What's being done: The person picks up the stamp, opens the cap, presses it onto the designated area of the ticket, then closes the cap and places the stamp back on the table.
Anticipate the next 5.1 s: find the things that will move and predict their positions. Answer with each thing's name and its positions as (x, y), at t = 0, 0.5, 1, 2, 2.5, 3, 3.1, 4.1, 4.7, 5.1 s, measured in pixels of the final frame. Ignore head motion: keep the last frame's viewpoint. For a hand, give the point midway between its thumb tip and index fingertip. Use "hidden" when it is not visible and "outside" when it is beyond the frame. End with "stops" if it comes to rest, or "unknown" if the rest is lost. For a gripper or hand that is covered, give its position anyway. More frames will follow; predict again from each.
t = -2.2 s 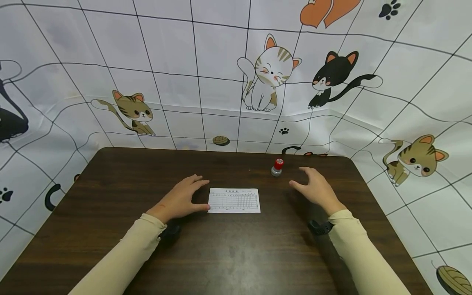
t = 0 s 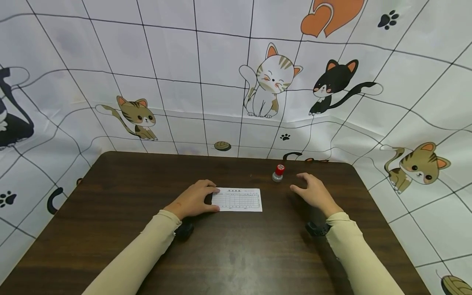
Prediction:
red and gray stamp: (279, 172) (279, 172) (279, 172) (280, 172) (280, 172) (281, 174) (281, 175) (262, 178) (256, 181) (252, 183)
round gray stamp cap: (277, 179) (277, 179) (277, 179) (276, 177) (276, 177) (275, 177) (274, 177) (253, 178) (248, 181) (243, 182)
left hand: (217, 199) (217, 192) (219, 189) (224, 189) (223, 188) (223, 184) (223, 185) (230, 187) stops
right hand: (291, 181) (290, 180) (282, 174) (276, 170) (277, 170) (279, 173) (279, 173) (262, 179) (259, 181) (253, 184)

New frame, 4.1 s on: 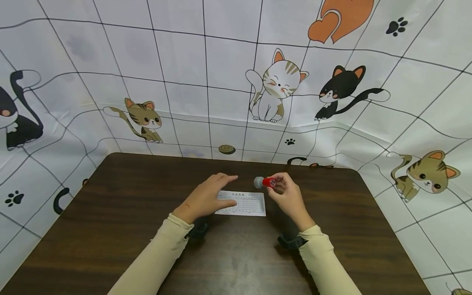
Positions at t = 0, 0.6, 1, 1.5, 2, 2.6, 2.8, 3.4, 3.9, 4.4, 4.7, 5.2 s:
red and gray stamp: (266, 182) (261, 185) (256, 187) (248, 193) stops
round gray stamp cap: (257, 182) (252, 185) (247, 186) (238, 193) stops
right hand: (266, 183) (263, 185) (257, 188) (250, 195) stops

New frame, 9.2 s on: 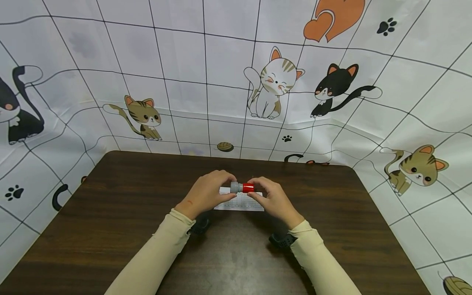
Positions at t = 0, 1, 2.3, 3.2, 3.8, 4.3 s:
red and gray stamp: (246, 188) (246, 187) (246, 186) (249, 181) (256, 177) (260, 176)
round gray stamp cap: (234, 187) (234, 186) (234, 185) (225, 179) (215, 174) (208, 174)
left hand: (233, 188) (233, 187) (234, 186) (226, 179) (214, 174) (207, 174)
right hand: (245, 190) (246, 188) (247, 188) (251, 184) (257, 179) (261, 178)

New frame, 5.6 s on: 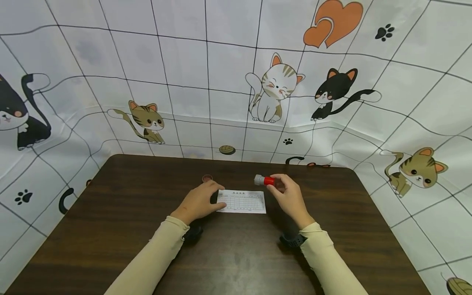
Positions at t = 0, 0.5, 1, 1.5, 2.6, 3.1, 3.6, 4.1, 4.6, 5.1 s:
red and gray stamp: (265, 180) (268, 185) (268, 186) (269, 186) (264, 187) (261, 192) stops
left hand: (222, 196) (224, 200) (226, 199) (231, 198) stops
right hand: (266, 182) (269, 186) (269, 186) (270, 184) (262, 184) (257, 191) (257, 192) (258, 191) (258, 189) (258, 187)

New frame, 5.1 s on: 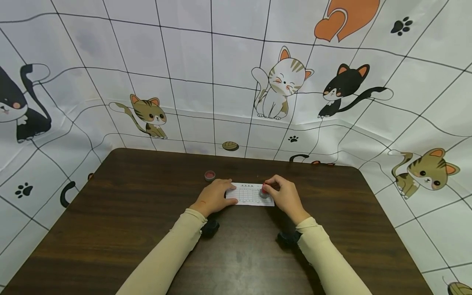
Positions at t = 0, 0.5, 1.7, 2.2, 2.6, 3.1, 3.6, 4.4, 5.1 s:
red and gray stamp: (264, 190) (264, 190) (264, 190) (264, 190) (264, 190) (277, 180) (287, 172) (284, 176) (283, 178)
right hand: (261, 185) (261, 185) (261, 185) (261, 185) (260, 186) (276, 173) (290, 170) (287, 175) (286, 177)

